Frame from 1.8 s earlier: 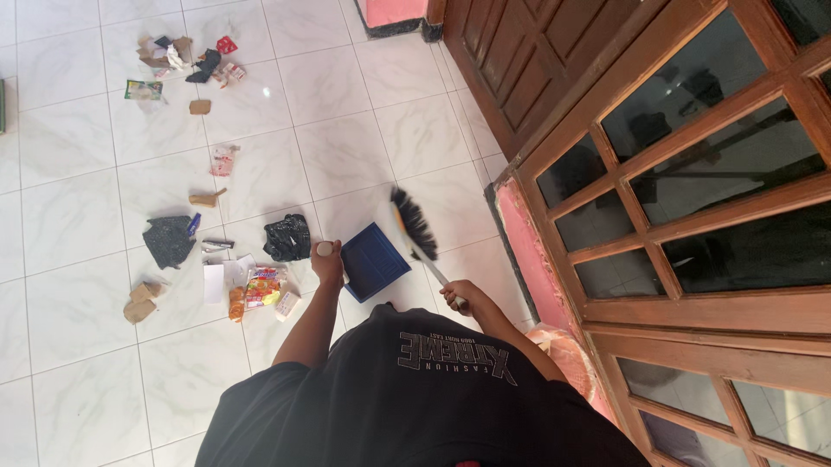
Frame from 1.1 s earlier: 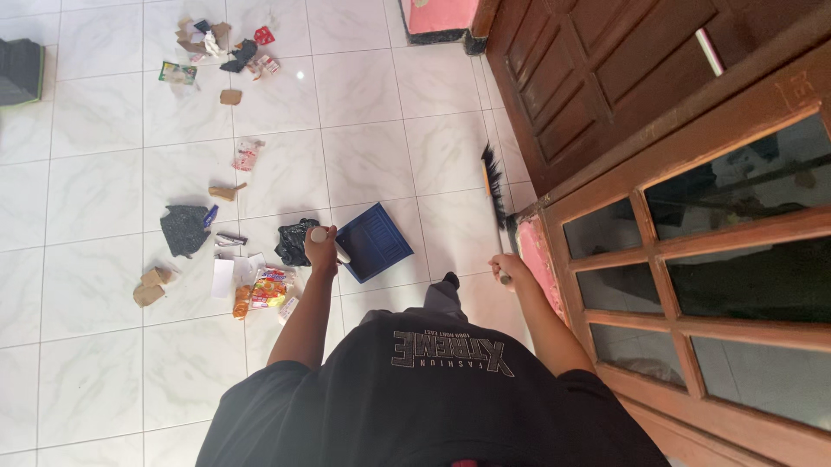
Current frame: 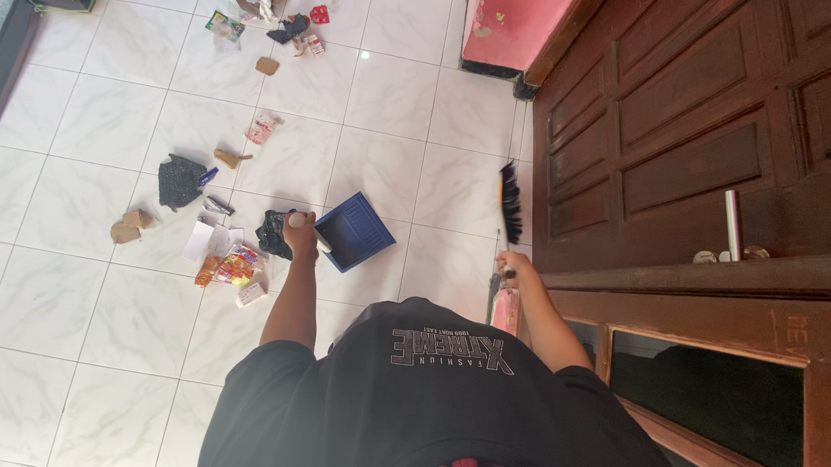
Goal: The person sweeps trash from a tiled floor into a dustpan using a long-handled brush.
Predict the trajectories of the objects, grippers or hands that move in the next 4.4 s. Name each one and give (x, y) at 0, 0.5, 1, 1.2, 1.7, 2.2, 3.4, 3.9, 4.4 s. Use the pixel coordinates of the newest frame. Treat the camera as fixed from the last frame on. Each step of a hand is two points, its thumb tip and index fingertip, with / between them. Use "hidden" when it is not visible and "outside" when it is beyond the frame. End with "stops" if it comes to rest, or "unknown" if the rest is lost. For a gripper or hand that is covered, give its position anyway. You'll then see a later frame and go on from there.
blue dustpan with long handle: (353, 232) (357, 223) (336, 170) (333, 157) (325, 142) (319, 97) (352, 52) (352, 22) outside
long-handled brush with black bristles: (508, 209) (364, 174) (509, 142) (477, 143) (332, 94) (455, 44) outside outside outside
left hand: (313, 209)/(305, 211) (315, 195)/(309, 197) (293, 149)/(285, 151) (298, 133)/(290, 134) (283, 109)/(278, 113) (276, 78)/(270, 83) (307, 30)/(303, 35) outside/(295, 4) outside
right hand: (493, 252)/(495, 254) (461, 241)/(468, 245) (501, 197)/(506, 197) (459, 186)/(465, 185) (429, 148)/(431, 151) (453, 100)/(456, 101) (437, 57)/(439, 56) (465, 15)/(465, 13) outside

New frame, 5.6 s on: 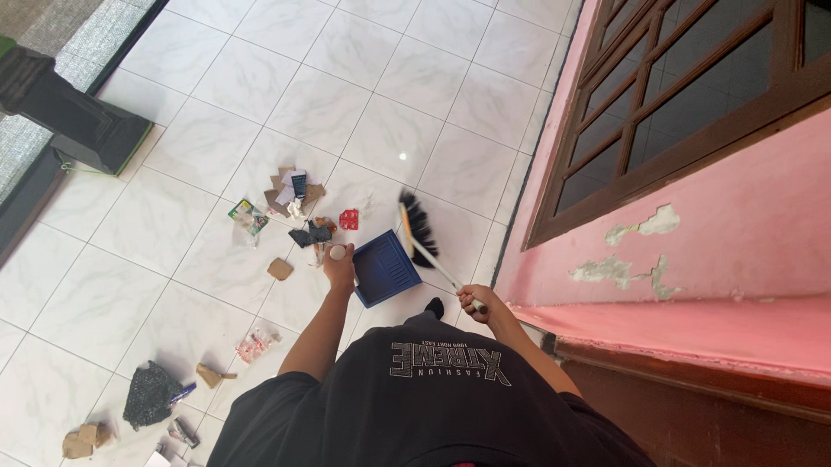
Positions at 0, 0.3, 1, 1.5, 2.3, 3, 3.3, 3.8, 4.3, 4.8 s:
blue dustpan with long handle: (384, 269) (392, 242) (414, 211) (405, 169) (380, 127) (412, 74) (425, 65) (444, 27) outside outside
long-handled brush with black bristles: (415, 235) (422, 172) (431, 182) (514, 107) (393, 77) (505, 62) (432, 32) outside outside outside
left hand: (352, 243)/(346, 246) (359, 217)/(353, 222) (382, 181)/(374, 186) (365, 148)/(360, 152) (350, 94)/(344, 96) (384, 50)/(379, 53) (401, 34)/(396, 36) (411, 1)/(406, 2) outside outside
right hand: (454, 288)/(456, 289) (500, 255)/(505, 255) (478, 243)/(481, 243) (519, 202)/(522, 201) (482, 141)/(490, 146) (498, 109)/(501, 109) (499, 83)/(507, 85) (553, 59)/(557, 61) (505, 29)/(507, 31) outside

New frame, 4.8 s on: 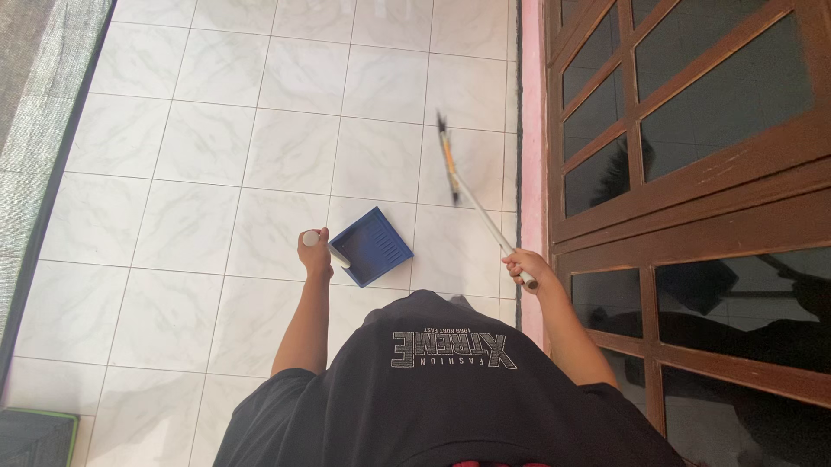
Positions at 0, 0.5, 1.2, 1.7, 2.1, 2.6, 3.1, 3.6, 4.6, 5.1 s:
blue dustpan with long handle: (371, 246) (381, 206) (407, 138) (410, 102) (400, 73) (404, 42) outside outside outside outside
long-handled brush with black bristles: (451, 166) (432, 166) (513, 56) (422, 67) outside (445, 5) outside outside outside outside
left hand: (326, 228)/(320, 231) (344, 181)/(338, 185) (360, 124)/(355, 128) (373, 77)/(368, 80) (360, 55)/(356, 60) (370, 26)/(365, 30) outside outside outside outside
right hand: (503, 258)/(507, 258) (469, 215)/(471, 215) (527, 134)/(529, 133) (487, 108)/(492, 108) (517, 62)/(518, 61) (472, 55)/(473, 57) outside outside outside outside

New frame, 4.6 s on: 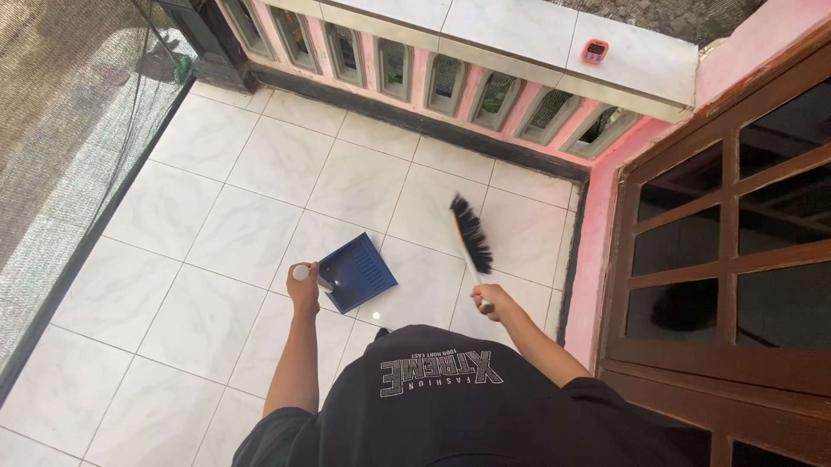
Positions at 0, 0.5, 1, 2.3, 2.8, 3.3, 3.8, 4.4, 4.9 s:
blue dustpan with long handle: (356, 272) (338, 271) (327, 233) (315, 159) (262, 145) (226, 153) (218, 149) (202, 131) (202, 111)
long-handled brush with black bristles: (469, 239) (358, 222) (469, 184) (365, 120) (309, 91) (283, 128) (240, 82) (214, 103) (226, 26)
left hand: (317, 260)/(311, 264) (295, 257)/(290, 260) (278, 229)/(273, 232) (276, 146)/(270, 147) (214, 136)/(209, 138) (185, 145)/(180, 145) (161, 154)/(155, 156) (152, 137)/(146, 141) (154, 131)/(150, 136)
right hand: (466, 290)/(471, 291) (460, 269)/(462, 271) (466, 227)/(470, 226) (394, 182)/(396, 180) (376, 162)/(379, 153) (309, 175)/(309, 175) (329, 143)/(329, 134) (280, 119)/(282, 119) (290, 61)/(292, 61)

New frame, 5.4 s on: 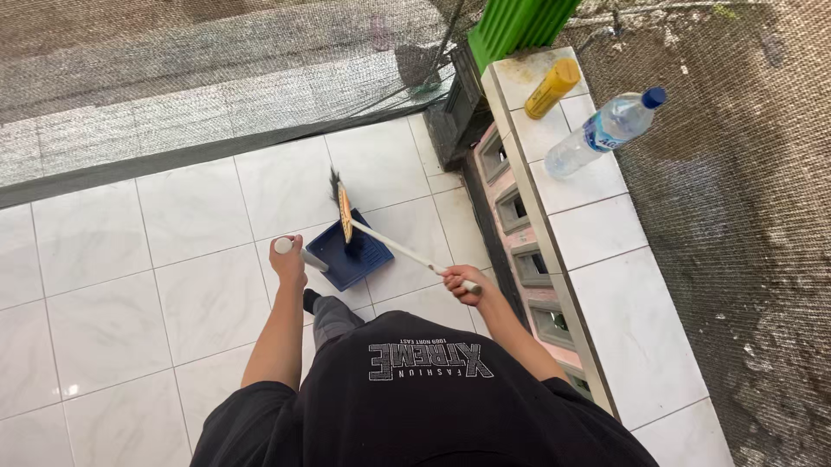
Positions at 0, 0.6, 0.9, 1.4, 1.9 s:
blue dustpan with long handle: (349, 252) (258, 223) (219, 225) (199, 234) (151, 271)
long-handled brush with black bristles: (348, 218) (395, 157) (291, 170) (253, 158) (187, 207)
left hand: (299, 234)/(293, 237) (194, 231)/(188, 234) (169, 227)/(161, 230) (126, 258)/(119, 262) (95, 306)/(88, 312)
right hand: (442, 270)/(451, 273) (398, 211)/(397, 211) (323, 247)/(326, 247) (337, 233)/(339, 227) (244, 240)/(247, 238)

